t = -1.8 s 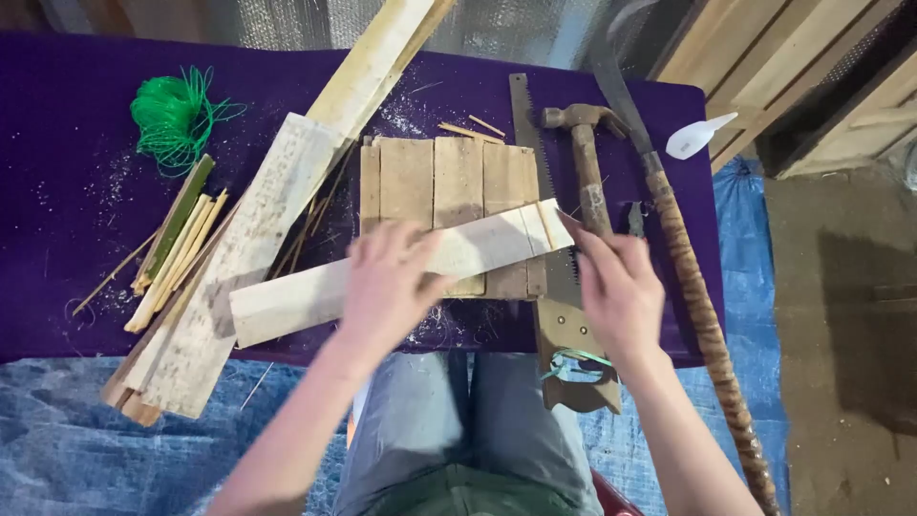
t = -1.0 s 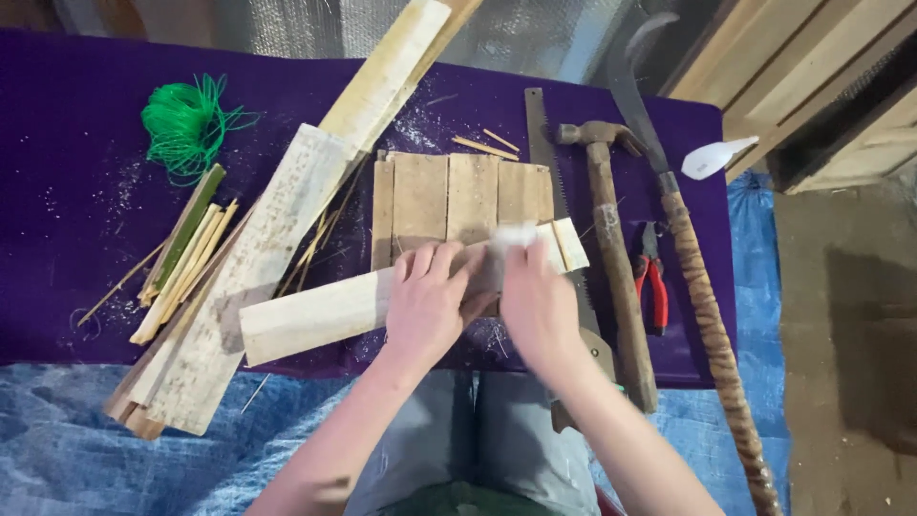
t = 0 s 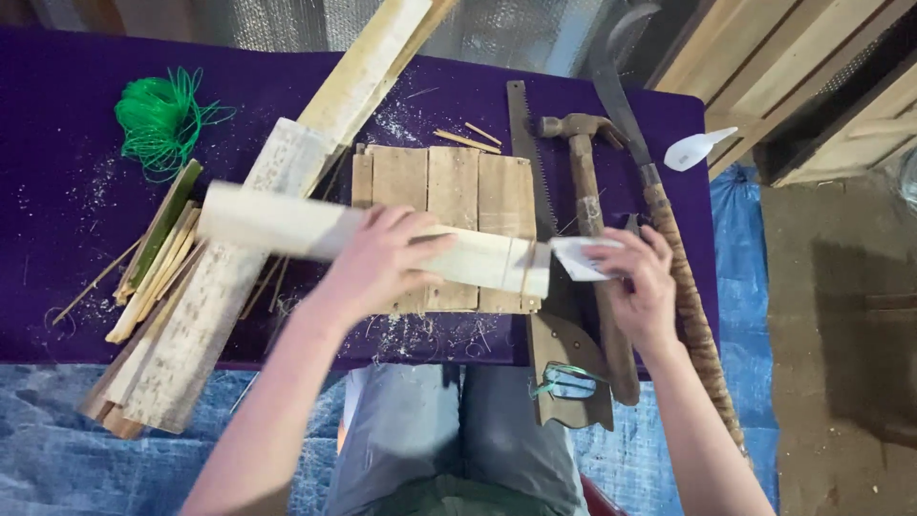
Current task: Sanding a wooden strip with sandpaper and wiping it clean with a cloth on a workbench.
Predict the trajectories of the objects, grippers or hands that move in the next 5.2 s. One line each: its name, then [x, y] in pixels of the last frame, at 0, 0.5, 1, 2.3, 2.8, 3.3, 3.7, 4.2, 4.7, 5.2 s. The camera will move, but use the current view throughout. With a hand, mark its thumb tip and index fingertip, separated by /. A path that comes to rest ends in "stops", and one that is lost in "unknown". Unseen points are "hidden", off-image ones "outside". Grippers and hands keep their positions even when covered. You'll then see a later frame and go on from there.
pale wooden strip with cross grooves: [375, 241] [378, 226] stops
white-backed brown sandpaper: [585, 258] [561, 286] [559, 282] [552, 286] [552, 292] [596, 268] [574, 250] [577, 257] [575, 274] [553, 270]
left hand: [440, 278]/[452, 245] [465, 276]/[460, 229] [467, 291]/[462, 230] stops
right hand: [599, 263]/[598, 270] [564, 284]/[548, 272] [561, 285]/[542, 287] [550, 304]/[539, 290] [558, 287]/[541, 279] [599, 272]/[591, 199] [558, 251]/[555, 248] [561, 242]/[561, 244] [567, 281]/[563, 276] [560, 273]/[543, 272]

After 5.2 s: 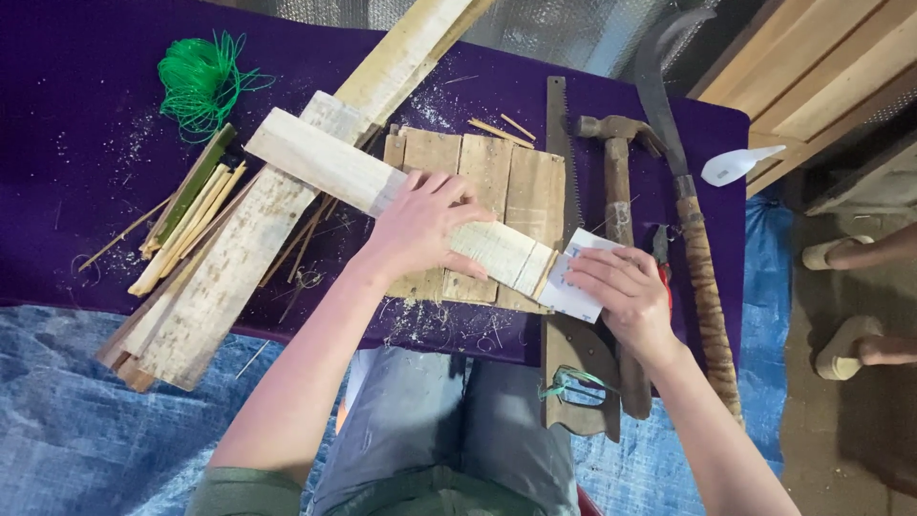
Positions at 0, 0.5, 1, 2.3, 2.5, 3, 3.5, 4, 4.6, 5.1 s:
white-backed brown sandpaper: [580, 277] [576, 290] [582, 285] [575, 280] [582, 302] [568, 297] [574, 283] [577, 281] [578, 302] [580, 281]
left hand: [489, 285]/[485, 223] [489, 286]/[485, 225] [489, 282]/[485, 224] [539, 293]/[549, 261] [540, 294]/[550, 263] [527, 302]/[550, 264] stops
right hand: [587, 280]/[569, 278] [586, 302]/[567, 295] [588, 286]/[572, 285] [569, 297]/[555, 280] [593, 306]/[580, 301] [571, 314]/[550, 298] [577, 310]/[559, 281] [583, 292]/[568, 279] [581, 316]/[566, 300] [575, 294]/[566, 275]

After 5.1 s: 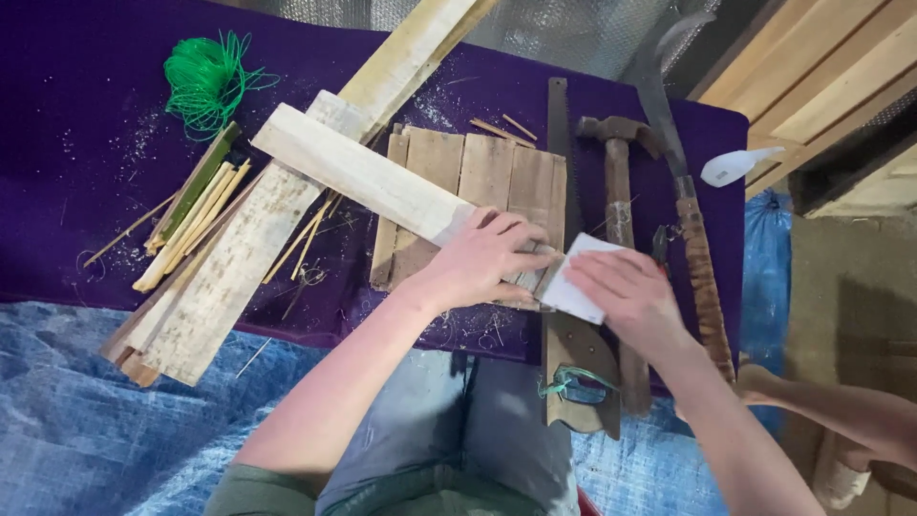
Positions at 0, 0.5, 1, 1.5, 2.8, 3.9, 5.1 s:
white-backed brown sandpaper: [583, 280] [576, 291] [571, 329] [590, 304] [581, 329] [582, 282] [641, 321]
left hand: [529, 298]/[548, 263] [531, 304]/[551, 266] [531, 305]/[552, 265] [537, 307]/[553, 266] [535, 305]/[558, 268] [528, 299]/[556, 247] [524, 299]/[554, 241]
right hand: [578, 292]/[569, 274] [572, 304]/[555, 291] [566, 343]/[546, 331] [583, 306]/[564, 286] [570, 345]/[550, 334] [588, 295]/[558, 281] [647, 331]/[621, 317]

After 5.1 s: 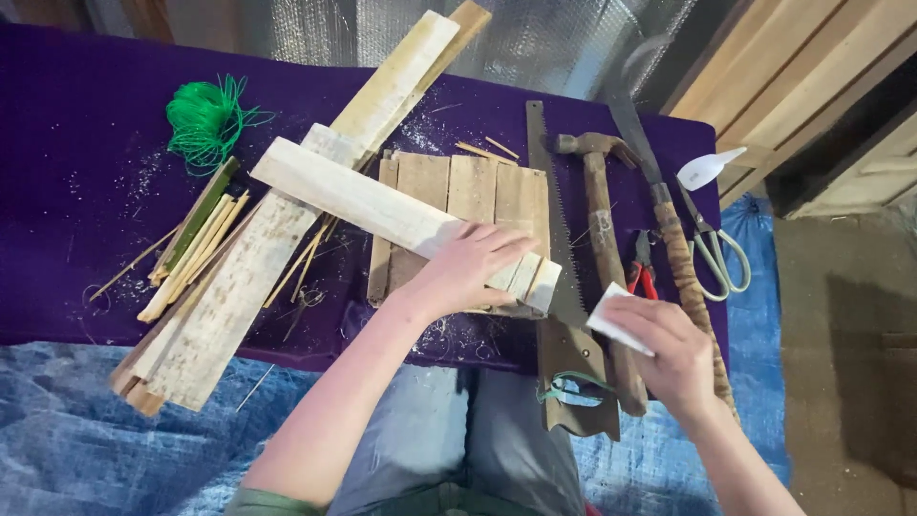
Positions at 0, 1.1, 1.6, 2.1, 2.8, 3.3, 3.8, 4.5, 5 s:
pale wooden strip with cross grooves: [405, 224] [509, 271] [557, 314] [563, 322] [542, 303] [549, 303] [551, 304] stops
white-backed brown sandpaper: [625, 318] [538, 305] [540, 304] [549, 300] [513, 260] [475, 239] [485, 232] [478, 248] [474, 252]
left hand: [512, 305]/[536, 247] [486, 337]/[462, 303] [482, 322]/[483, 292] [469, 176]/[471, 173] [457, 227]/[448, 200] [451, 221]/[452, 209] stops
right hand: [631, 327]/[605, 315] [541, 313]/[532, 293] [536, 308]/[535, 303] [548, 301]/[546, 281] [523, 261]/[509, 264] [474, 260]/[461, 248] [483, 259]/[469, 245] [472, 280]/[457, 268] [470, 278]/[453, 273]

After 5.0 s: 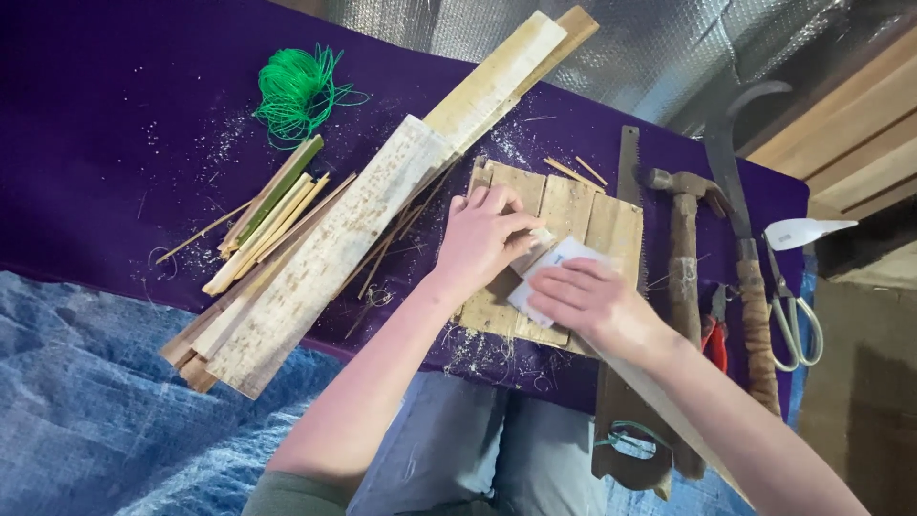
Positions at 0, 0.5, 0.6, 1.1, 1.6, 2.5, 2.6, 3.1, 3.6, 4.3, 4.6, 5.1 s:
white-backed brown sandpaper: [557, 282] [567, 274] [579, 260] [565, 279] [589, 261] [568, 277] [585, 262] [551, 291] [569, 277] [568, 279] [554, 306] [582, 280]
right hand: [549, 309]/[530, 299] [559, 303]/[540, 288] [570, 283]/[546, 272] [551, 299]/[539, 281] [566, 284]/[550, 268] [545, 306]/[525, 292] [560, 283]/[545, 267] [537, 320]/[513, 306] [559, 298]/[536, 283] [557, 310]/[533, 297] [544, 331]/[520, 322] [571, 306]/[554, 285]

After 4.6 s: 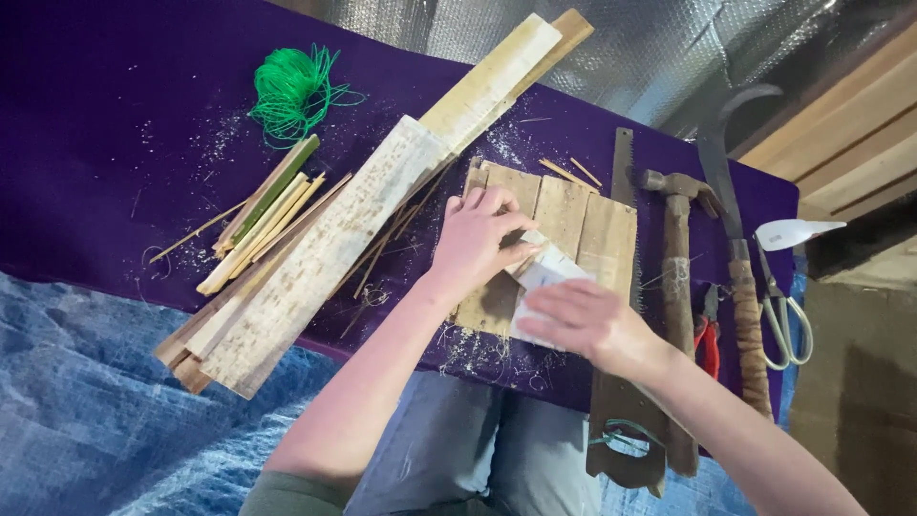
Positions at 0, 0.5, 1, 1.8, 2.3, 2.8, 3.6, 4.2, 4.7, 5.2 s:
white-backed brown sandpaper: [552, 307] [580, 281] [576, 264] [562, 291] [591, 260] [576, 263] [574, 264] [566, 273] [550, 289] [571, 283]
right hand: [542, 331]/[518, 323] [569, 307]/[552, 286] [561, 289]/[546, 273] [556, 320]/[534, 305] [582, 283]/[566, 264] [566, 292]/[547, 275] [563, 295]/[546, 283] [567, 286]/[544, 274] [556, 306]/[529, 292] [577, 304]/[560, 280]

